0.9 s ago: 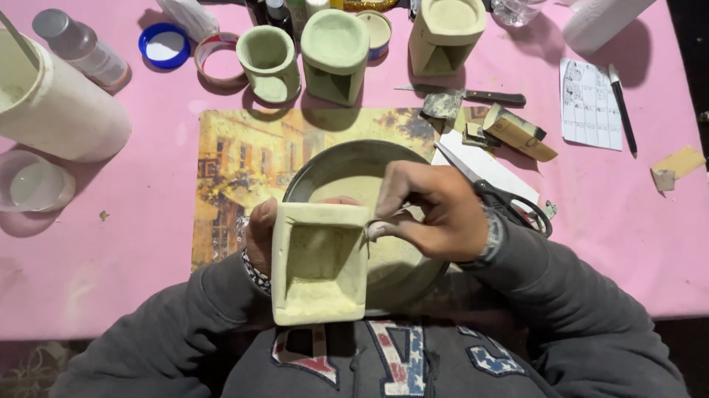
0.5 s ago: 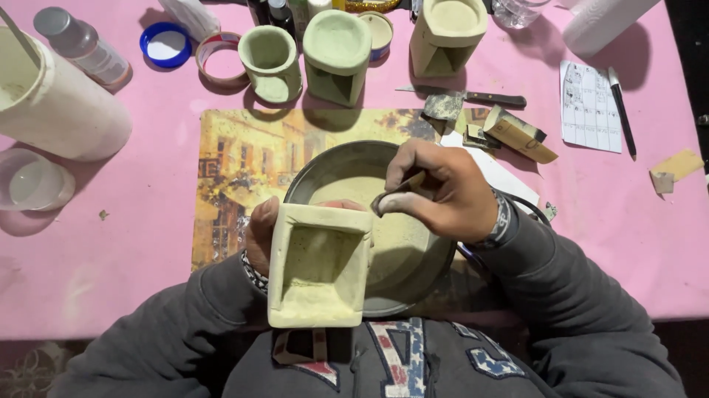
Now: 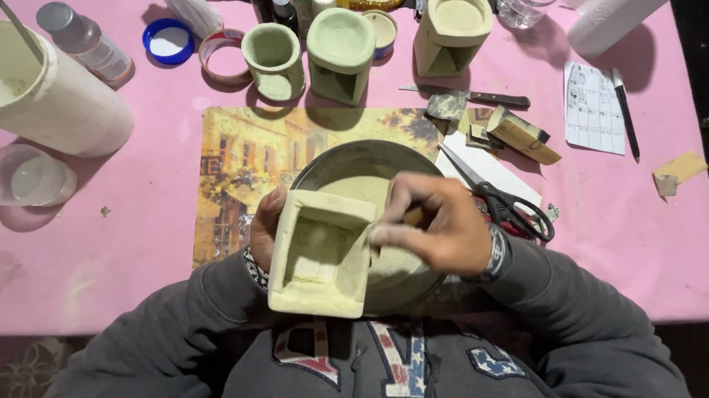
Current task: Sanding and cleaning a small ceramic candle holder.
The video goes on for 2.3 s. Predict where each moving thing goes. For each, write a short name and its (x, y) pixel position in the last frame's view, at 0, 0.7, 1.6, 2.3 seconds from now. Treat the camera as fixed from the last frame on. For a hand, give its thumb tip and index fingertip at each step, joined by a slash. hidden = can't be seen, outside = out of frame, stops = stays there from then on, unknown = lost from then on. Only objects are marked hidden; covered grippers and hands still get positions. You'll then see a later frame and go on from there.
small folded piece of sandpaper: (374, 232) (375, 230) (381, 179) (373, 200)
left hand: (266, 195)/(268, 216) (281, 188)/(323, 197) (262, 207)/(341, 191) (265, 206)/(339, 187)
right hand: (376, 239)/(397, 231) (377, 223)/(395, 224) (407, 200)/(386, 182) (401, 217)/(375, 206)

